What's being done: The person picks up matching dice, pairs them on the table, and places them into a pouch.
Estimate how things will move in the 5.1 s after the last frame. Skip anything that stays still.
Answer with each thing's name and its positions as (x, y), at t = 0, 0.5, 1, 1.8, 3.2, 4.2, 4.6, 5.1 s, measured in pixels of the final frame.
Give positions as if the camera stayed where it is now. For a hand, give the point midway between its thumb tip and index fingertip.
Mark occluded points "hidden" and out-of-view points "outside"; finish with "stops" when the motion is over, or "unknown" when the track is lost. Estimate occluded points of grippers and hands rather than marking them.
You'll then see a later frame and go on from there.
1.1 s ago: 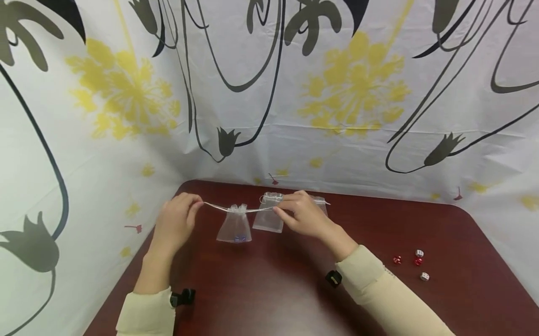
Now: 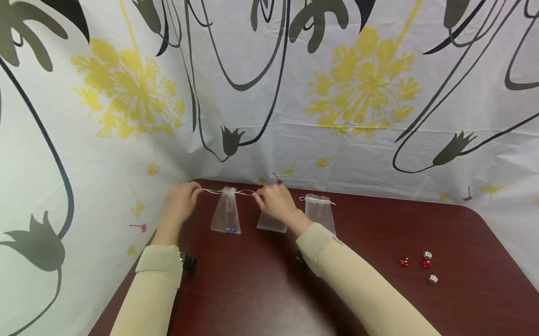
left hand: (204, 189) (209, 182) (235, 186) (272, 216) (281, 233) stops
right hand: (261, 197) (261, 185) (278, 186) (335, 208) (426, 232) (412, 260) (410, 261) (404, 260)

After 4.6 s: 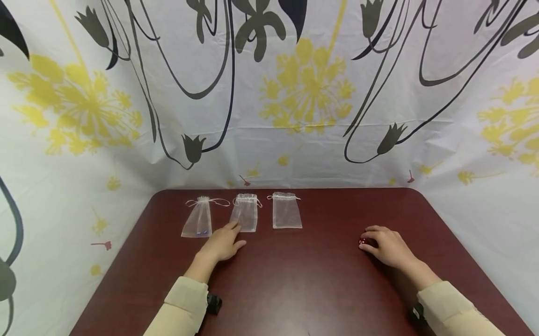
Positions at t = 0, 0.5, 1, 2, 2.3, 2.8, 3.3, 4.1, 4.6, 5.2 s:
red die: (362, 242) (356, 241) (336, 243) (286, 264) (276, 267) (272, 278) stops
right hand: (365, 242) (358, 242) (338, 245) (289, 269) (278, 273) (277, 284) (277, 283) (302, 217) (327, 215) (374, 219)

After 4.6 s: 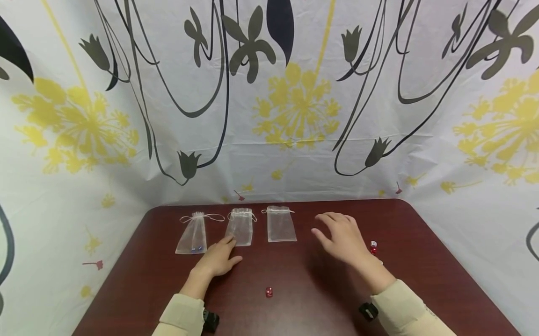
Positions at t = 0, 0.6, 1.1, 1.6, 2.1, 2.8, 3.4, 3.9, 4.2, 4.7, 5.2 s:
red die: (373, 250) (373, 250) (373, 250) hidden hidden (371, 246) (361, 236) (344, 246) (331, 251) (305, 264) (297, 280)
right hand: (319, 224) (364, 227) (378, 236) (373, 245) (373, 249) (371, 247) (361, 239) (344, 251) (330, 256) (307, 269) (299, 286)

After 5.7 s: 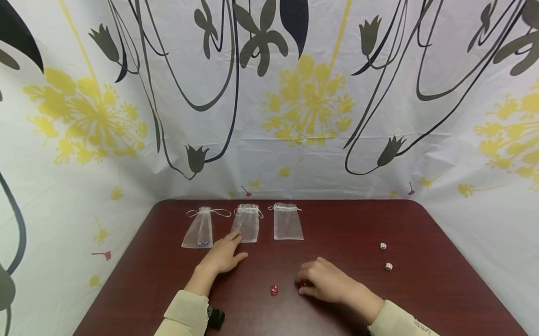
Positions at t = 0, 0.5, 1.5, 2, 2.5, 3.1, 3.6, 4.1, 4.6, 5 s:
sheer white drawstring pouch: (247, 223) (247, 223) (248, 227) (252, 225) (259, 219) (269, 229) (279, 248) (280, 248) (279, 245) (271, 249)
right hand: (303, 289) (304, 265) (306, 257) (306, 254) (305, 252) (305, 242) (301, 236) (299, 236) (298, 234) (293, 238)

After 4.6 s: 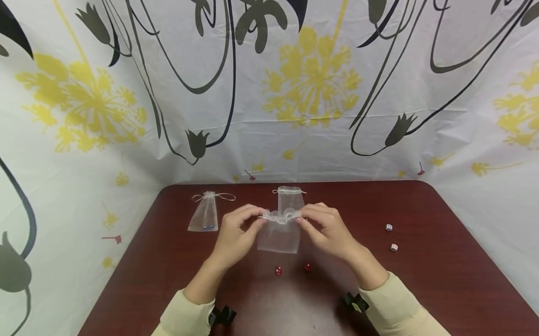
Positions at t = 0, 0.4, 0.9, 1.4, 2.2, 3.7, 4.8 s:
sheer white drawstring pouch: (280, 231) (272, 235) (276, 237) (278, 237) (272, 223) (263, 220) (264, 225)
red die: (278, 271) (278, 271) (278, 271) (278, 271) (278, 271) (277, 270) (289, 233)
left hand: (273, 217) (268, 210) (276, 226) (268, 231) (261, 220) (253, 218) (256, 220)
right hand: (299, 220) (294, 224) (291, 225) (295, 226) (293, 222) (279, 271) (291, 235)

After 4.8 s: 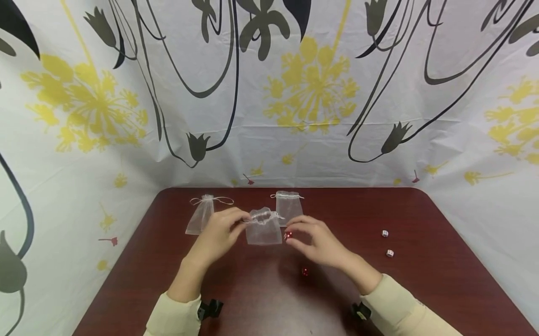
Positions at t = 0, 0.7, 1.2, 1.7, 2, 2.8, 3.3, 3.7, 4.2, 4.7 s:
sheer white drawstring pouch: (264, 228) (271, 231) (279, 235) (269, 235) (265, 235) (263, 235) (263, 235) (262, 236) (264, 236) (266, 238)
red die: (288, 236) (287, 214) (273, 218) (276, 246) (270, 250) stops
red die: (305, 272) (305, 272) (305, 272) (305, 272) (305, 272) (305, 272) (305, 270) (304, 270) (309, 241) (307, 221)
left hand: (256, 223) (265, 225) (274, 227) (267, 227) (264, 227) (263, 228) (262, 228) (262, 228) (263, 229) (267, 230)
right hand: (290, 238) (289, 216) (279, 218) (290, 216) (302, 225) (308, 252) (308, 271) (310, 272) (314, 245) (313, 224)

